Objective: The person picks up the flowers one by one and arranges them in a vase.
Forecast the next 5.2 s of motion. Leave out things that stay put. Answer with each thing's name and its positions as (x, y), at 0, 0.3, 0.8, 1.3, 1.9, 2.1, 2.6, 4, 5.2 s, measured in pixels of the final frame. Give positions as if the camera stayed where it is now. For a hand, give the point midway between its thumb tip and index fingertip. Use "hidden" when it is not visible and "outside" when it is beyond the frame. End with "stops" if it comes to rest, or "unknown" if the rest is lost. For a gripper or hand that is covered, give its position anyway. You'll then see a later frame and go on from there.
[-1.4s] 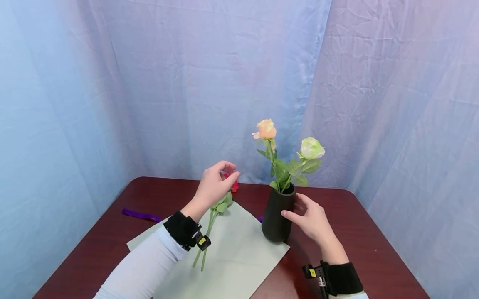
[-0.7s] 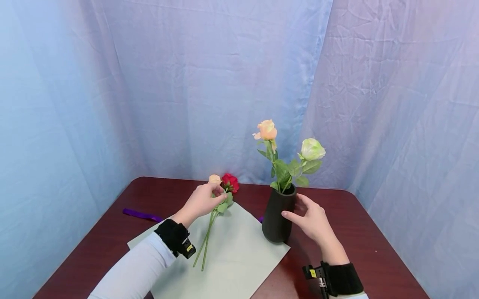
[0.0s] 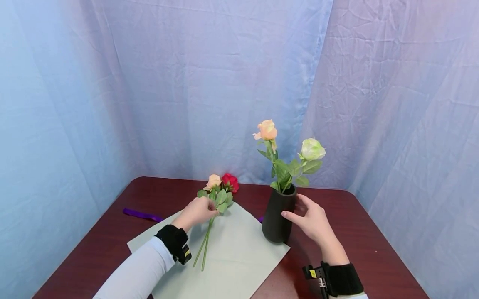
red rose with long stem: (222, 205) (222, 205) (222, 205) (221, 205) (229, 205) (232, 207) stops
left hand: (218, 215) (214, 219) (213, 220) (217, 219) (220, 219) (221, 221) (221, 226) (228, 216) (229, 213)

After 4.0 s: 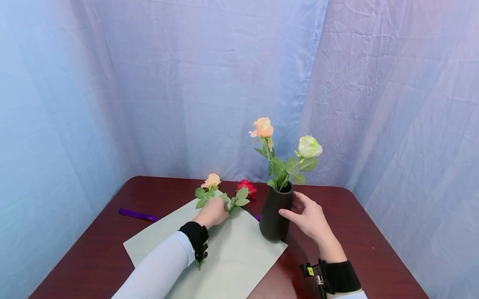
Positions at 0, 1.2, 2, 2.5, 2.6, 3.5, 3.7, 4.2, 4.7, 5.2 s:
red rose with long stem: (232, 208) (233, 208) (223, 193) (221, 188) (220, 188) (211, 183) (209, 180) (206, 169) (201, 162) (203, 156)
left hand: (226, 215) (227, 212) (221, 199) (222, 194) (221, 194) (213, 183) (212, 181) (209, 171) (204, 162) (203, 157)

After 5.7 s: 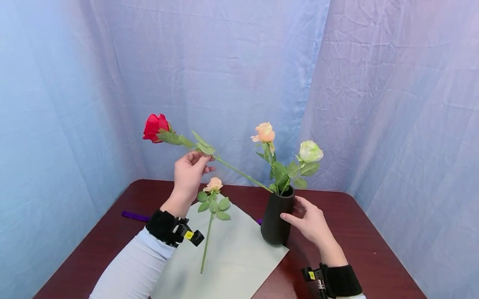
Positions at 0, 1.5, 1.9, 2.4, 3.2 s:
red rose with long stem: (211, 155) (233, 156) (240, 159) (249, 161) (261, 166)
left hand: (212, 154) (235, 157) (242, 160) (250, 162) (263, 169)

